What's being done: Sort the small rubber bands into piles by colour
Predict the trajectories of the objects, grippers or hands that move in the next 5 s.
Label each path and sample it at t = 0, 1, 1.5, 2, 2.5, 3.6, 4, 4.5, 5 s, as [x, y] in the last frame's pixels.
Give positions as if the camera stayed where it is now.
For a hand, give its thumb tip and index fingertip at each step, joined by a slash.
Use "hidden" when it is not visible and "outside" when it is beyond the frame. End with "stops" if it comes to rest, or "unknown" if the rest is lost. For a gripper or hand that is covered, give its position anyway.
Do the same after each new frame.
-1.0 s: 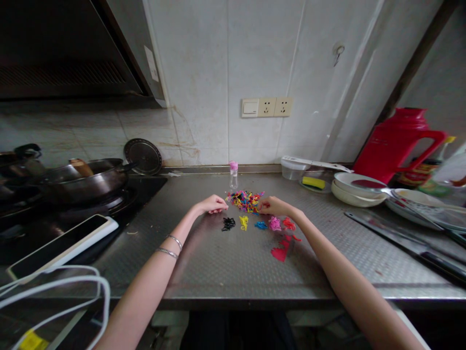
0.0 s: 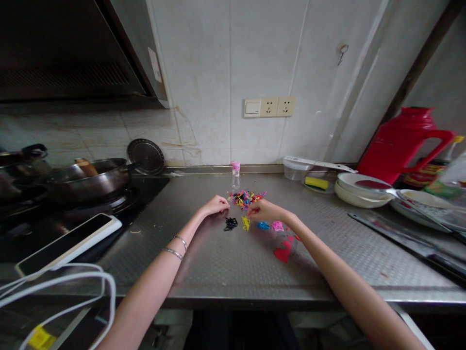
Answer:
pink rubber band: hidden [233, 205] [257, 211] [256, 211] [270, 214] hidden hidden hidden hidden
red rubber band: hidden hidden hidden hidden hidden hidden [258, 207] [273, 203] [280, 207]
pink rubber band: hidden hidden hidden hidden hidden hidden hidden [238, 196] [249, 201]
left hand: [229, 207]/[228, 211] [235, 207]/[235, 209] [253, 213]/[256, 212] [253, 214]/[254, 216] [269, 215]/[270, 215] [236, 194]/[238, 196] [236, 195]/[238, 196] [236, 196]/[239, 196] [248, 204]/[250, 203]
right hand: [251, 217]/[249, 219] [267, 212]/[262, 215] [270, 212]/[265, 217] [273, 208]/[268, 211] [274, 206]/[269, 210] [258, 212]/[258, 212] [260, 210]/[261, 213] [274, 204]/[274, 207] [281, 209]/[283, 210]

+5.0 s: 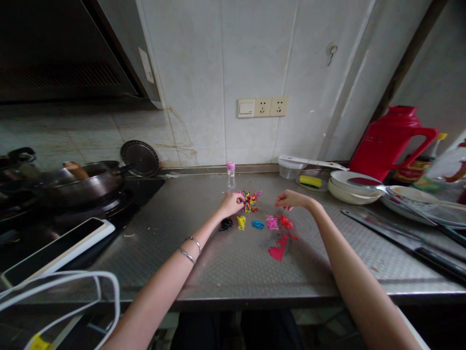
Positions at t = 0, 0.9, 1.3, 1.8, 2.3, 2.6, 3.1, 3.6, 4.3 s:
pink rubber band: [245, 201] [257, 207] [278, 213] hidden hidden hidden hidden hidden hidden
red rubber band: hidden hidden hidden hidden hidden hidden [237, 199] [249, 202] [240, 196]
left hand: [243, 204]/[246, 203] [256, 209]/[257, 211] [277, 214]/[279, 214] [255, 194]/[254, 194] [230, 196]/[232, 198] [235, 199]/[236, 200] [236, 200]/[237, 201] [249, 205]/[250, 203] [240, 197]/[240, 197]
right hand: [276, 208]/[278, 209] [272, 204]/[274, 207] [274, 200]/[276, 203] [271, 200]/[270, 202] [254, 210]/[253, 208] [253, 208]/[251, 208] [254, 205]/[252, 207] [252, 204]/[250, 206] [249, 211]/[246, 214]

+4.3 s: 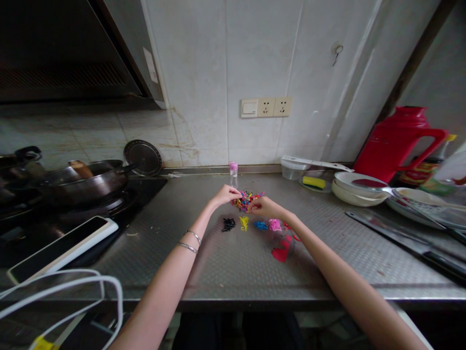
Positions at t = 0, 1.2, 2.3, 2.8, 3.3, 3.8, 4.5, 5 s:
red rubber band: [242, 196] [287, 217] hidden hidden hidden hidden hidden hidden
yellow rubber band: hidden hidden hidden hidden hidden [237, 196] [241, 208] [241, 217]
left hand: [243, 197]/[243, 197] [287, 217]/[285, 216] [238, 194]/[236, 200] [238, 197]/[237, 200] [238, 200]/[238, 201] [237, 197]/[237, 197] [241, 207]/[240, 208] [241, 215]/[240, 214]
right hand: [252, 212]/[249, 214] [269, 196]/[267, 198] [260, 204]/[257, 202] [259, 202]/[258, 202] [259, 197]/[257, 198] [250, 213]/[247, 213] [262, 201]/[258, 197] [263, 204]/[258, 199]

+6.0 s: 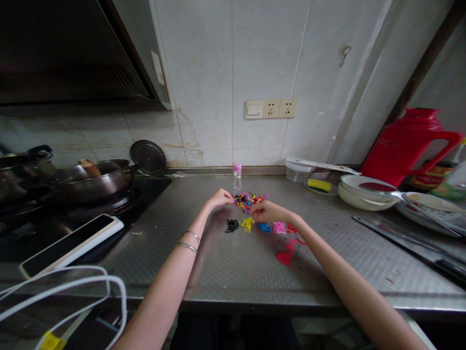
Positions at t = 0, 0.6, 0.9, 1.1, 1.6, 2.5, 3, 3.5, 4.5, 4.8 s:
pink rubber band: hidden hidden [235, 203] [233, 201] [271, 212] hidden hidden hidden hidden hidden
red rubber band: hidden [261, 208] [264, 206] [267, 203] [276, 198] [277, 205] [286, 221] hidden hidden hidden
left hand: [234, 203]/[234, 204] [237, 206]/[237, 207] [234, 204]/[235, 206] [232, 202]/[233, 204] [270, 211]/[271, 213] [242, 194]/[244, 195] [228, 196]/[230, 198] stops
right hand: [258, 219]/[250, 218] [266, 210]/[260, 210] [270, 208]/[263, 207] [273, 205]/[266, 204] [280, 201]/[275, 200] [279, 204]/[276, 206] [290, 226]/[286, 225] [294, 229]/[291, 230] [267, 198]/[265, 195] [266, 197]/[264, 197]

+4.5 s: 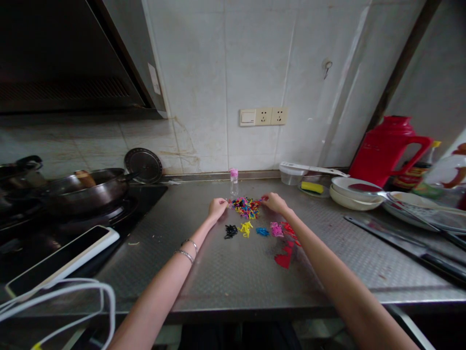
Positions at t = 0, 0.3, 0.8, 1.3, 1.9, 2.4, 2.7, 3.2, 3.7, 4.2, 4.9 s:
pink rubber band: hidden [259, 201] [260, 201] [266, 198] [267, 204] [271, 207] [272, 218] hidden hidden hidden hidden
yellow rubber band: hidden hidden hidden hidden hidden hidden hidden hidden [248, 209] [249, 225] hidden
left hand: [226, 204]/[229, 206] [226, 203]/[229, 205] [226, 203]/[229, 205] [227, 203]/[229, 206] [227, 204]/[229, 206] [234, 205]/[236, 206] [247, 216]/[249, 215] [249, 217]/[252, 216] [247, 210]/[248, 211] [246, 227]/[249, 228] [243, 216]/[244, 217]
right hand: [263, 202]/[262, 199] [262, 202]/[261, 201] [263, 202]/[262, 202] [269, 200]/[266, 199] [269, 206]/[266, 207] [276, 212]/[270, 209] [281, 218]/[272, 219] [281, 218]/[270, 218] [272, 213]/[266, 214] [258, 215]/[261, 213] [263, 211]/[262, 211]

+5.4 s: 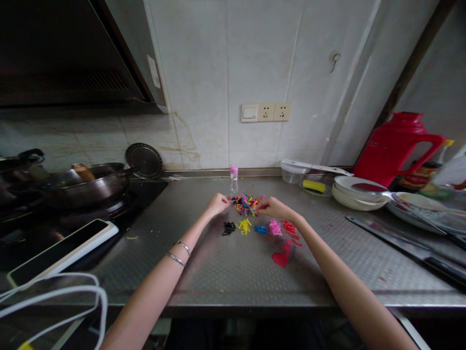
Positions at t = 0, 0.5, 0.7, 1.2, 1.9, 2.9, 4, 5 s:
left hand: [230, 205]/[230, 206] [228, 205]/[225, 206] [229, 205]/[225, 206] [228, 203]/[226, 206] [228, 202]/[228, 205] [243, 223]/[243, 224] [236, 207]/[236, 208] [238, 211]/[241, 210]
right hand: [257, 212]/[256, 215] [255, 218]/[253, 221] [258, 214]/[256, 217] [260, 213]/[257, 216] [261, 213]/[257, 215] [254, 216]/[255, 215] [249, 218]/[246, 220] [258, 209]/[255, 212]

